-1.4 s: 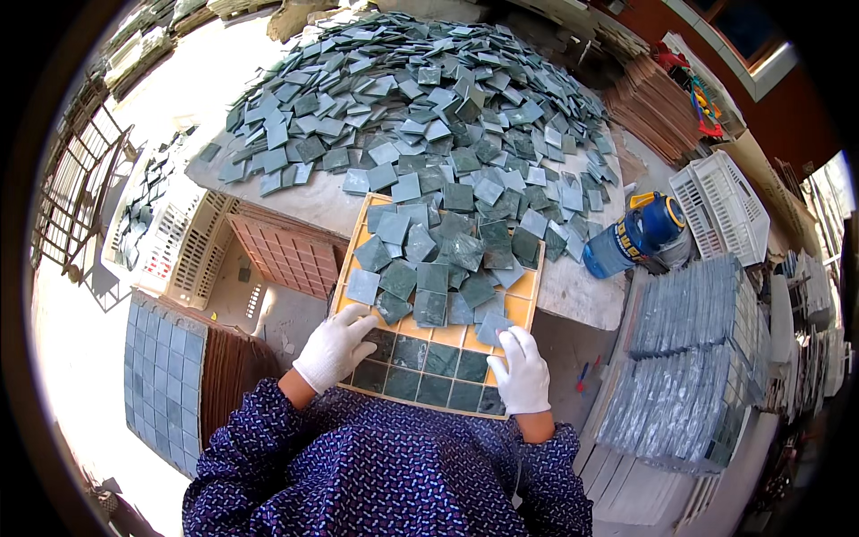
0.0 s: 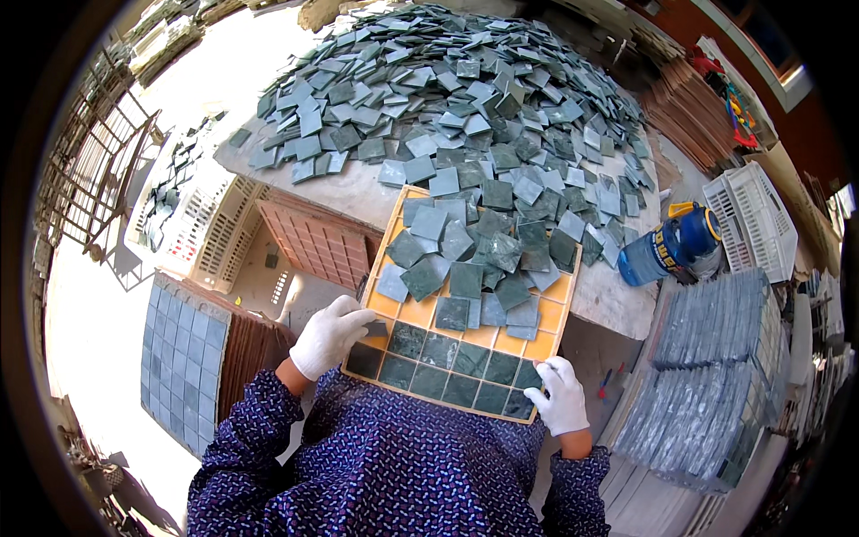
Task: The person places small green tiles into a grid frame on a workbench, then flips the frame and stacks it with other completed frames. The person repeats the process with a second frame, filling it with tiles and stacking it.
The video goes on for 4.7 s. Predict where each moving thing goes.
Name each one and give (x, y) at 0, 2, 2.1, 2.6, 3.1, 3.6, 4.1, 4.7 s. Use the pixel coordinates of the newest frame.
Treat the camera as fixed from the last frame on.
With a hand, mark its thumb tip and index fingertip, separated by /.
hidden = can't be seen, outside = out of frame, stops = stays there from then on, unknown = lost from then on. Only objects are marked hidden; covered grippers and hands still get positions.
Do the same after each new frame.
green square tile: (452, 313) (452, 313) (452, 313) (452, 313) (452, 313) (425, 307) (405, 324) (403, 316)
left hand: (359, 334)/(372, 313) (378, 315)/(384, 275) (404, 305)/(404, 249) (390, 366)/(369, 306) (408, 343)/(414, 314) (422, 329)/(423, 288) (399, 343)/(403, 303) (409, 334)/(415, 289)
right hand: (528, 392)/(537, 365) (485, 321)/(495, 280) (474, 295)/(475, 250) (517, 307)/(540, 268) (490, 337)/(494, 305) (470, 334)/(470, 295) (545, 362)/(545, 348) (501, 347)/(533, 306)

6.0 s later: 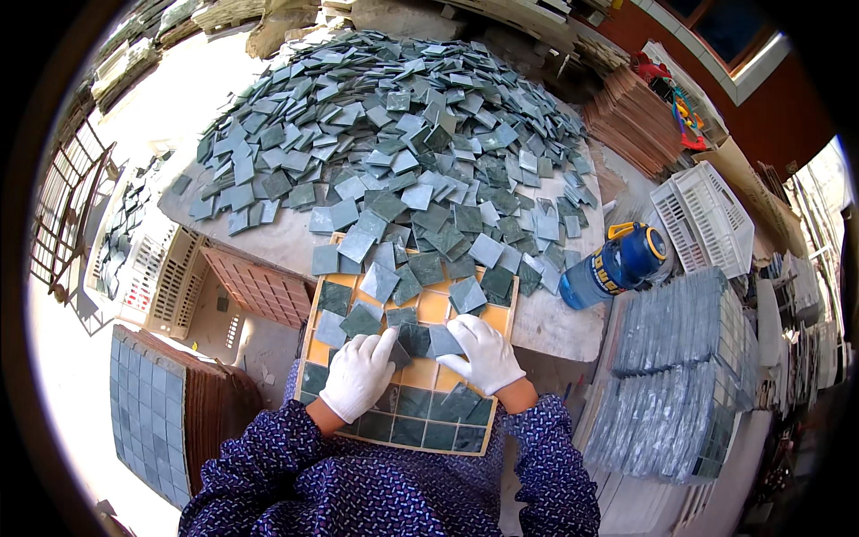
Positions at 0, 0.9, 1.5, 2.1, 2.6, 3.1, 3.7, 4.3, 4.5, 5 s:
gray-green square tile: (397, 354) (415, 379) (313, 347) (325, 349) (333, 350) (325, 366) (326, 356) (298, 340) (153, 234) hidden
green square tile: hidden (344, 365) (344, 365) (350, 363) (479, 389) (470, 404) (470, 410) (461, 409) (453, 407) (373, 376)
left hand: (390, 370)/(391, 330) (405, 400)/(419, 361) (318, 371)/(312, 332) (323, 370)/(329, 342) (327, 364)/(329, 332) (317, 396)/(314, 373) (326, 370)/(323, 335) (281, 332)/(285, 324) (157, 257)/(160, 248) (285, 343)/(295, 334)
right hand: (448, 355)/(452, 323) (487, 383)/(490, 367) (473, 403)/(481, 380) (351, 380)/(355, 343) (510, 388)/(467, 375) (497, 408)/(463, 384) (497, 418)/(464, 388) (484, 413)/(455, 388) (477, 411)/(450, 386) (395, 360)/(361, 365)

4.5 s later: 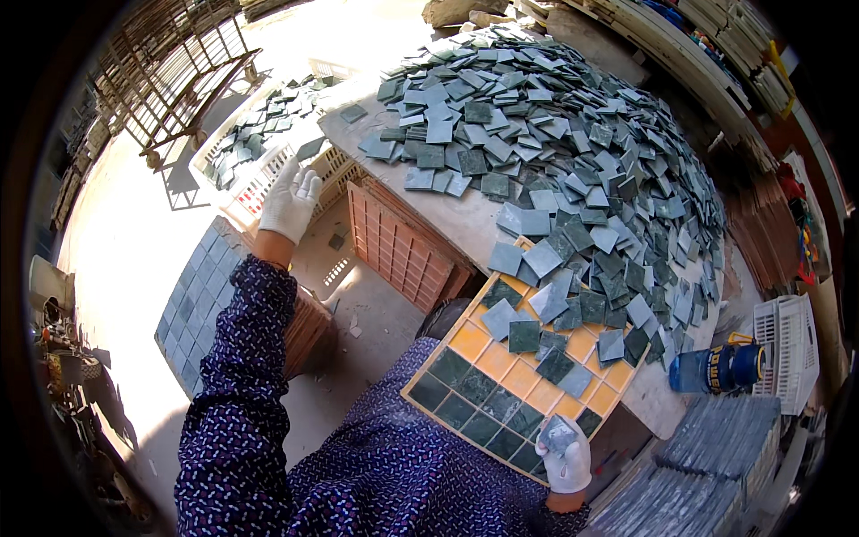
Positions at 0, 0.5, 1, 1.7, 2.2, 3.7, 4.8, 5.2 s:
dark green square tile: (523, 337) (523, 337) (523, 337) (505, 361) (498, 362) hidden (493, 357) (493, 357)
green square tile: (557, 435) (506, 384) (463, 348) (469, 342) hidden (465, 338) stops
dark green square tile: (554, 365) (554, 365) (554, 365) (554, 365) (554, 365) (579, 351) (541, 392) (542, 393)
blue-green square tile: (576, 380) (576, 380) (576, 380) (576, 380) (577, 376) (583, 370) (563, 410) (563, 406)
left hand: (307, 174)/(310, 167) (433, 319)/(441, 313) (438, 360)/(441, 331) (460, 351)/(470, 330) (481, 379)/(502, 353) (537, 374)/(560, 352) (519, 402)/(545, 376) (521, 402)/(541, 382)
right hand: (580, 446)/(559, 415) (537, 377)/(499, 369) (480, 382)/(497, 359) (497, 377)/(520, 345) (544, 402)/(565, 382) (581, 381)/(586, 368) (545, 423)/(564, 398) (545, 417)/(564, 397)

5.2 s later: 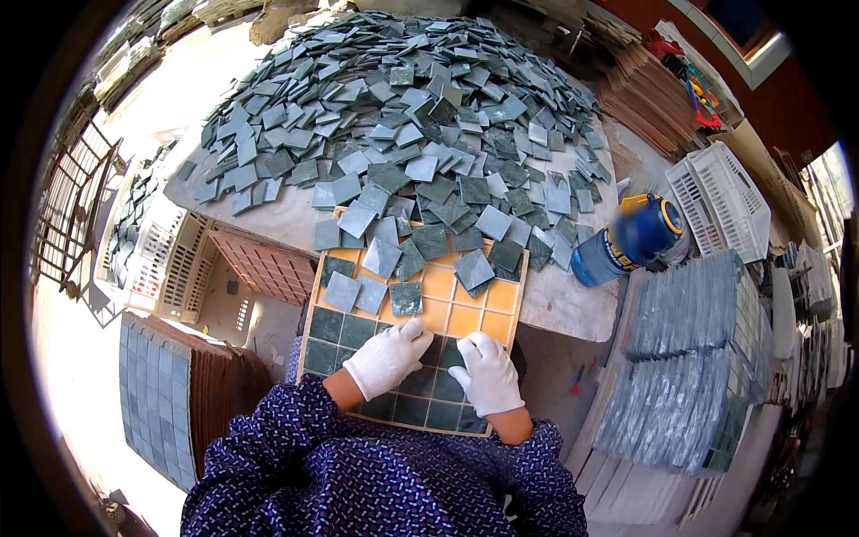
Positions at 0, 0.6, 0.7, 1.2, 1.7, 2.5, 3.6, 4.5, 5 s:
blue-green square tile: (455, 354) hidden hidden hidden (500, 338) (494, 337) (502, 297) (492, 302) (456, 354)
left hand: (417, 366)/(426, 338) (310, 349)/(309, 328) (320, 355)/(320, 337) (408, 422)/(413, 406) (446, 371)/(452, 341) (443, 356)/(443, 341) (413, 366)/(426, 341) (403, 321)/(404, 283) (400, 320)/(399, 284)
right hand: (451, 371)/(458, 344) (430, 361)/(433, 347) (430, 359)/(439, 338) (422, 357)/(434, 333) (513, 335)/(514, 325) (508, 333)/(508, 322) (498, 316)/(503, 286) (502, 297)/(499, 288) (457, 364)/(462, 343)

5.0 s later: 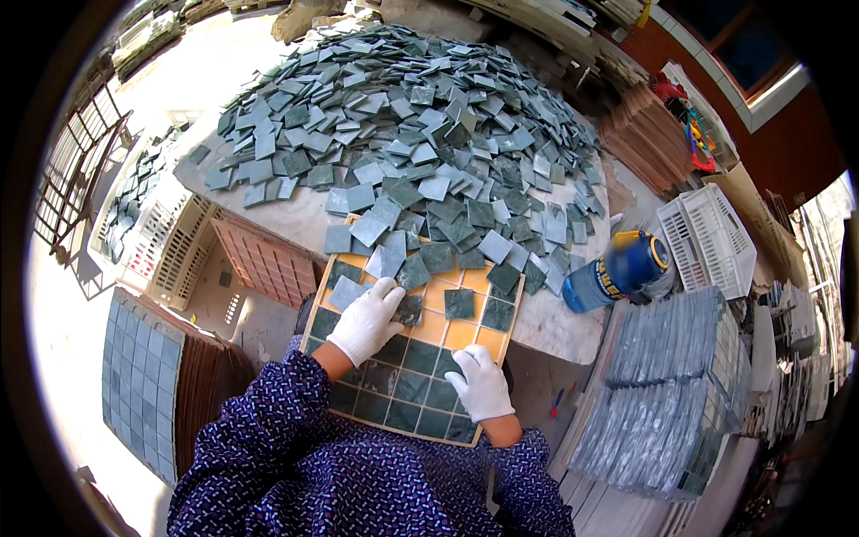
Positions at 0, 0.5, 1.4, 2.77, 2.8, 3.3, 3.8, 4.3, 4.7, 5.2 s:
mottled green square tile: (408, 310) (405, 311) (456, 336) (451, 372) (451, 372) (454, 367) (345, 316) hidden hidden hidden
blue-green square tile: (459, 303) (458, 303) (488, 345) (490, 340) (490, 340) (490, 340) (490, 340) hidden hidden hidden
light blue-green square tile: (375, 301) (375, 301) (375, 301) (375, 301) (375, 301) (375, 301) (375, 301) (375, 301) (380, 304) (401, 315)
dark green square tile: hidden hidden hidden (469, 257) (469, 257) (469, 257) (469, 257) (469, 257) (444, 285) (459, 331)
left hand: (399, 328)/(402, 293) (393, 324)/(398, 293) (437, 350)/(450, 320) (443, 355)/(448, 356) (443, 355)/(449, 355) (454, 392)/(454, 354) (342, 322)/(350, 317) (256, 227)/(261, 216) (385, 324)/(377, 283) (393, 325)/(413, 290)
right hand: (449, 374)/(455, 355) (451, 334)/(460, 303) (486, 362)/(493, 339) (479, 350)/(468, 356) (477, 352)/(466, 357) (471, 356)/(469, 355) (482, 367)/(481, 360) (438, 312)/(450, 297) (448, 294)/(457, 281) (462, 344)/(466, 323)

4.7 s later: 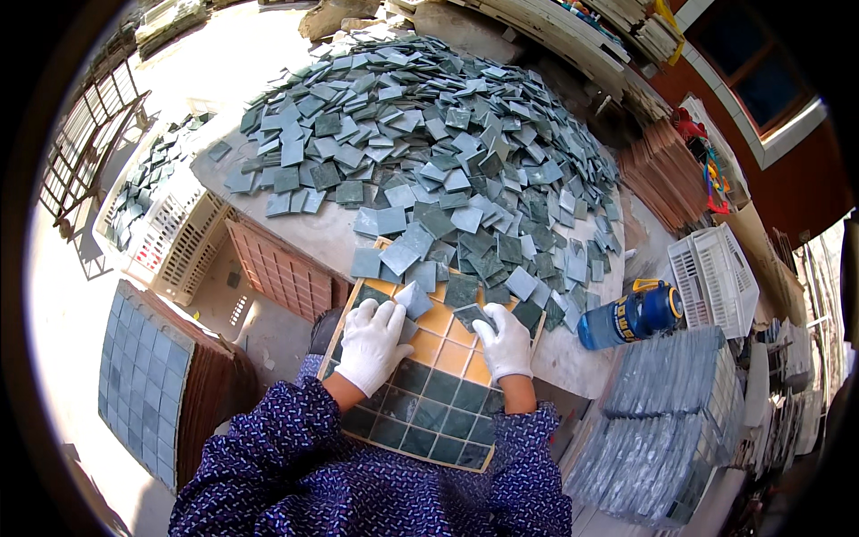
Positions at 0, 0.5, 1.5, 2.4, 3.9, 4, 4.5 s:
light blue-green square tile: (374, 320) (374, 320) (376, 325) (417, 345) (403, 336) hidden hidden
light blue-green square tile: (405, 330) (428, 344) hidden hidden hidden hidden hidden
dark green square tile: (472, 318) (482, 363) (464, 353) (457, 357) hidden hidden hidden
pale blue square tile: (413, 299) (413, 299) (413, 299) (413, 299) (413, 299) (413, 299) (388, 332)
left hand: (407, 349)/(404, 308) (416, 351)/(442, 320) (367, 347)/(369, 306) (407, 362)/(409, 329) (390, 350)/(398, 327) (395, 346)/(400, 327) (370, 352)/(377, 338)
right hand: (471, 324)/(481, 312) (480, 373)/(485, 353) (470, 345)/(471, 333) (474, 296)/(479, 279) (425, 363)/(430, 347) (428, 353)/(435, 332) (403, 365)/(410, 336)

